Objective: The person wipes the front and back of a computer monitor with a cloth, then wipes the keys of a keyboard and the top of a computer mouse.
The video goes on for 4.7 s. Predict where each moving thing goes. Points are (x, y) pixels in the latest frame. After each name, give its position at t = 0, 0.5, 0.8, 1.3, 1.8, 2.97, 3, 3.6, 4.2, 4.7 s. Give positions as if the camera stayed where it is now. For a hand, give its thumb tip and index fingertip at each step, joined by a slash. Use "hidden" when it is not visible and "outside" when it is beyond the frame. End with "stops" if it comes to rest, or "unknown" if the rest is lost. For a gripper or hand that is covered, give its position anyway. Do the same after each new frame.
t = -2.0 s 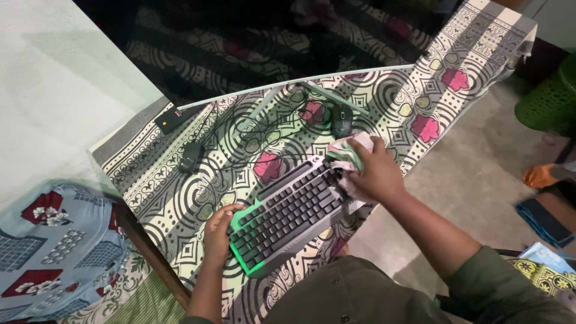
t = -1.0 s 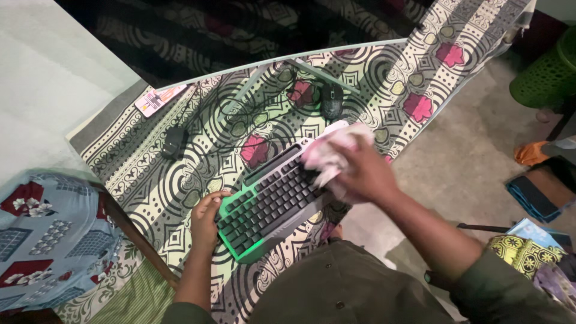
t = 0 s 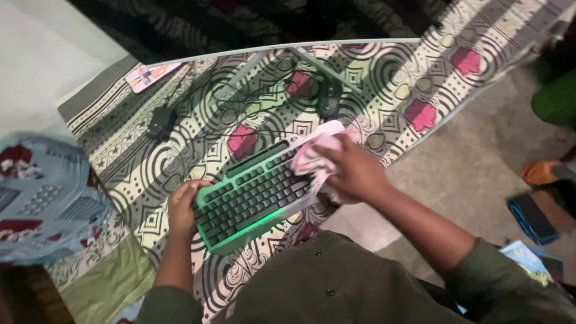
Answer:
pink and white checked cloth: (322, 160) (313, 153) (354, 128) (315, 163) (308, 156) (241, 196) (245, 193) (249, 200) (226, 207) (291, 131)
left hand: (194, 185)/(206, 186) (196, 179)/(208, 181) (197, 178)/(209, 181) (195, 179)/(209, 182) (195, 177)/(207, 179) (192, 175)/(202, 176) (192, 176)/(201, 176) (192, 173)/(202, 174) (188, 174)/(198, 173) (195, 177)/(205, 176)
right hand: (327, 178)/(313, 148) (325, 174)/(303, 143) (360, 143)/(346, 109) (326, 173)/(306, 146) (320, 166)/(298, 130) (266, 210)/(247, 190) (265, 215)/(245, 193) (268, 223)/(254, 198) (240, 233)/(223, 207) (293, 150)/(290, 129)

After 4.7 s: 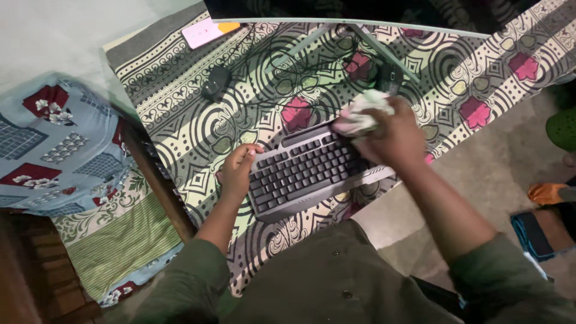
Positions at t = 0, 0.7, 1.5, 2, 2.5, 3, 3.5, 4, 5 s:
pink and white checked cloth: (364, 115) (356, 118) (329, 186) (336, 188) (321, 181) (322, 193) (314, 192) (237, 149) (212, 171)
left hand: (252, 152)/(260, 153) (246, 153)/(250, 149) (323, 196)/(283, 147) (303, 178)/(301, 159) (297, 181)/(280, 156) (296, 178)/(297, 158) (293, 171)/(302, 152) (254, 151)/(228, 128) (239, 178)/(226, 143)
right hand: (362, 135)/(362, 113) (361, 126)/(366, 101) (336, 178)/(326, 164) (370, 165)/(326, 162) (366, 161)/(387, 138) (344, 171)/(326, 151) (335, 176)/(318, 154) (334, 200)/(334, 177) (338, 204)/(333, 188)

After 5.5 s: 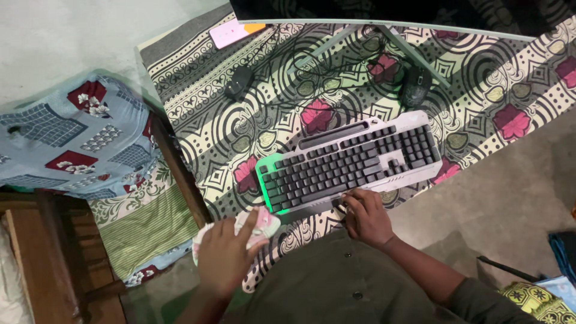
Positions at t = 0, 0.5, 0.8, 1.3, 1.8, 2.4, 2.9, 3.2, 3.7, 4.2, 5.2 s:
pink and white checked cloth: (239, 232) (242, 229) (278, 217) (350, 186) (298, 185) (296, 190) (434, 164) (363, 195) (391, 202) (389, 203) (387, 197)
left hand: (265, 241)/(254, 206) (269, 236)/(258, 200) (288, 223)/(276, 192) (305, 174)/(296, 152) (286, 216)/(250, 181) (285, 217)/(255, 181) (286, 217)/(256, 182) (286, 217)/(256, 182) (288, 218)/(258, 184) (290, 219)/(261, 184) (290, 221)/(261, 187)
right hand: (352, 210)/(345, 195) (349, 214)/(344, 198) (346, 210)/(344, 190) (351, 189)/(346, 156) (287, 213)/(274, 179) (296, 200)/(273, 181) (432, 183)/(450, 148) (371, 217)/(372, 180) (388, 219)/(402, 183) (388, 221)/(401, 184) (389, 212)/(402, 185)

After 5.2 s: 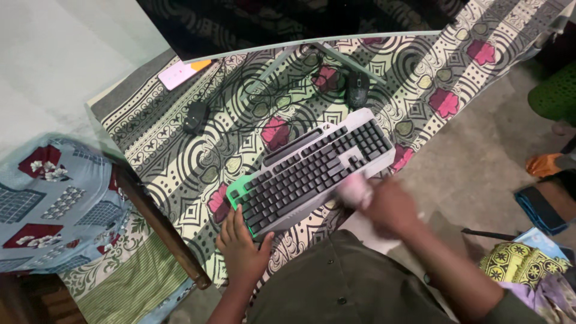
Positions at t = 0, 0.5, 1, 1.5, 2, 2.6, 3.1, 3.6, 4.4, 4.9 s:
pink and white checked cloth: (356, 192) (360, 189) (366, 187) (377, 180) (335, 216) (335, 209) (349, 214) (406, 151) (359, 145) (300, 175)
left hand: (271, 235)/(237, 208) (272, 234)/(237, 207) (273, 234)/(239, 206) (273, 233)/(239, 206) (270, 237)/(241, 209) (326, 225)/(319, 202) (325, 189)/(333, 192) (310, 210)/(300, 192) (295, 219)/(293, 203) (291, 169)/(306, 152)
right hand: (361, 204)/(368, 178) (364, 200)/(370, 173) (363, 198)/(375, 171) (377, 192)/(386, 161) (345, 236)/(337, 201) (345, 242)/(342, 186) (345, 221)/(347, 191) (395, 166)/(400, 145) (347, 162)/(347, 143) (314, 177)/(319, 138)

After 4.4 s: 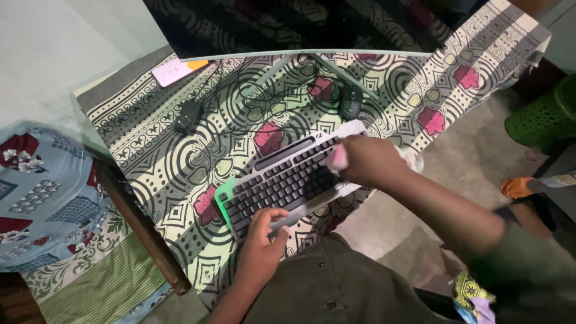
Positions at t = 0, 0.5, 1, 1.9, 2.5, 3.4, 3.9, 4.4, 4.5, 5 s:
pink and white checked cloth: (353, 158) (296, 185) (295, 193) (292, 193) (296, 196) (309, 206) (310, 194) (294, 186) (293, 184) (319, 203)
left hand: (288, 229)/(286, 213) (289, 178)/(303, 163) (261, 183)/(289, 170) (261, 197)/(284, 177) (255, 208)/(278, 189) (281, 199)/(284, 188) (292, 190)/(290, 171) (282, 185)/(274, 174) (285, 184)/(270, 172) (286, 177)/(318, 174)
right hand: (341, 174)/(341, 156) (312, 188)/(317, 150) (328, 181)/(315, 166) (338, 192)/(321, 176) (353, 159)/(335, 160) (340, 213)/(317, 189) (323, 199)/(318, 169) (327, 184)/(338, 158) (331, 190)/(342, 156) (339, 189)/(306, 172)

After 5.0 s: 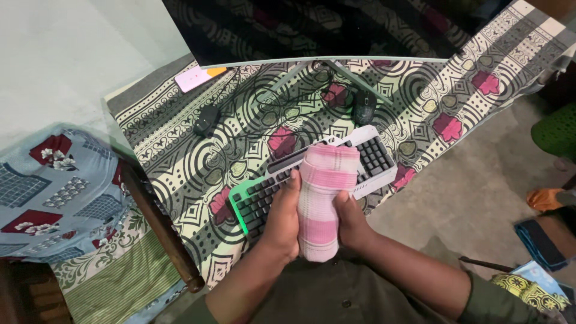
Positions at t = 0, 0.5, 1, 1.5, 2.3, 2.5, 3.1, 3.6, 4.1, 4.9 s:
pink and white checked cloth: (324, 200) (321, 205) (293, 209) (358, 122) (376, 116) (395, 113) (407, 154) (337, 184) (317, 184) (296, 152)
left hand: (292, 174)/(323, 172) (288, 179)/(314, 174) (253, 189)/(250, 189) (220, 220)/(218, 206) (224, 216)/(220, 202) (225, 217)/(221, 202) (225, 216)/(221, 203) (229, 213)/(225, 200) (229, 214)/(225, 202) (232, 216)/(225, 202)
right hand: (343, 186)/(313, 171) (341, 203)/(310, 180) (304, 241)/(304, 193) (356, 140)/(342, 121) (367, 128)/(349, 118) (384, 125)/(364, 114) (400, 167)/(400, 141) (339, 206)/(327, 175) (320, 202)/(304, 175) (289, 160)/(283, 147)

